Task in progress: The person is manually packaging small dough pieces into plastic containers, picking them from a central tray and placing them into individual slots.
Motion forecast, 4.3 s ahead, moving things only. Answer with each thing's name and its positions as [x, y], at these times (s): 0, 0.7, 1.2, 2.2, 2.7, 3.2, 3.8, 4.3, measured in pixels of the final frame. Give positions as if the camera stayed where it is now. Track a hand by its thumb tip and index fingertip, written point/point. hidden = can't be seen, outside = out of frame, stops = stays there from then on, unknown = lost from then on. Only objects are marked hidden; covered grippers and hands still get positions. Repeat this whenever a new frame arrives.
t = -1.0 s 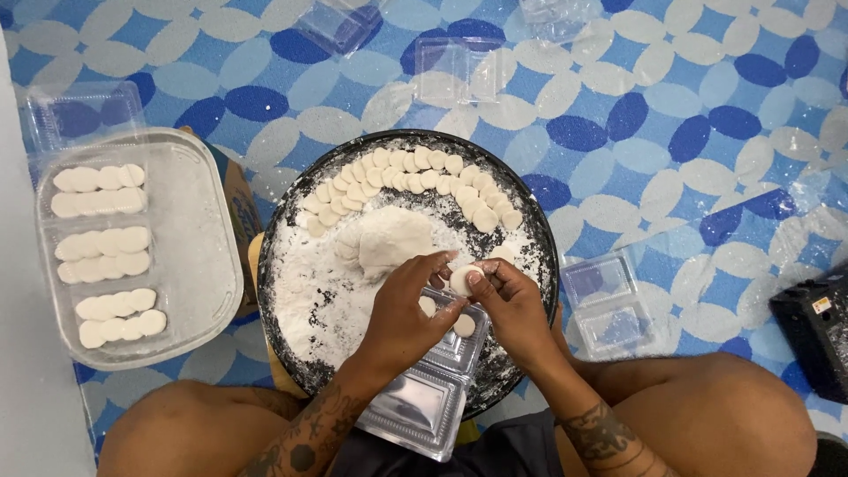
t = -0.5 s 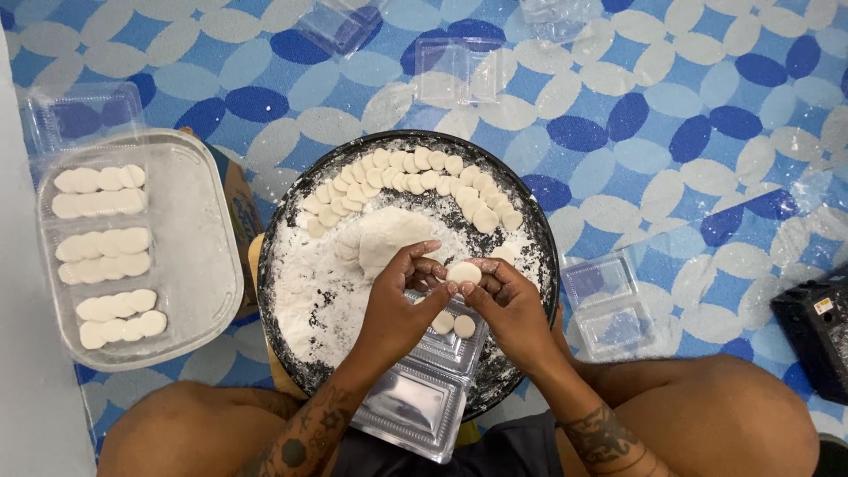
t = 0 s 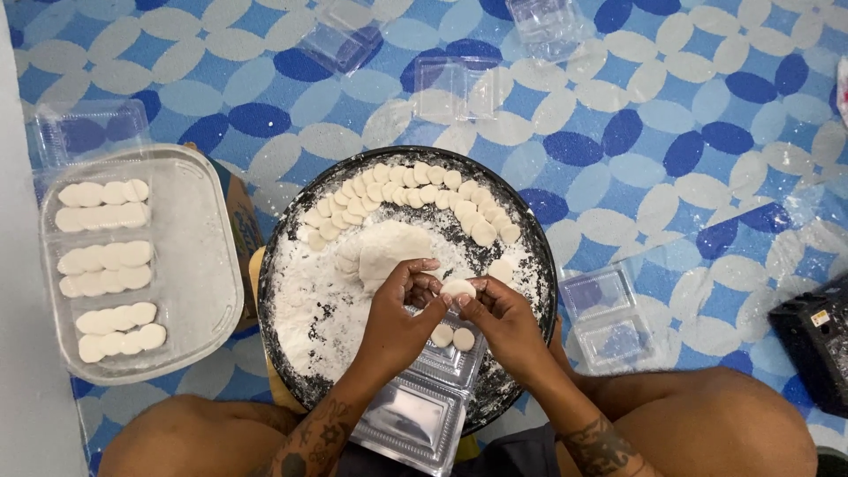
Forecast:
left hand: [444, 300]/[434, 265] [465, 313]/[450, 273] [456, 305]/[448, 264] [453, 298]/[451, 284] [450, 296]/[448, 285] [456, 314]/[453, 279] [452, 303]/[454, 288] [446, 296]/[452, 285]
right hand: [460, 298]/[453, 287] [477, 291]/[468, 265] [471, 294]/[471, 262] [464, 302]/[464, 275] [462, 301]/[459, 280] [469, 296]/[465, 269] stops

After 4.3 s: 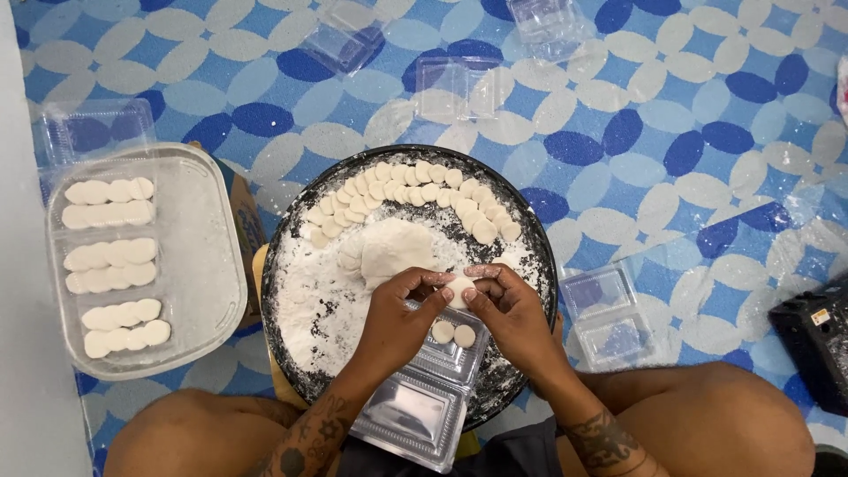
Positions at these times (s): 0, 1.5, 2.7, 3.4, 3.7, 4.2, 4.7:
left hand: [447, 292]/[453, 281] [466, 318]/[461, 276] [466, 312]/[457, 270] [450, 294]/[451, 285] [460, 304]/[452, 287] [461, 309]/[452, 274] [448, 294]/[450, 265]

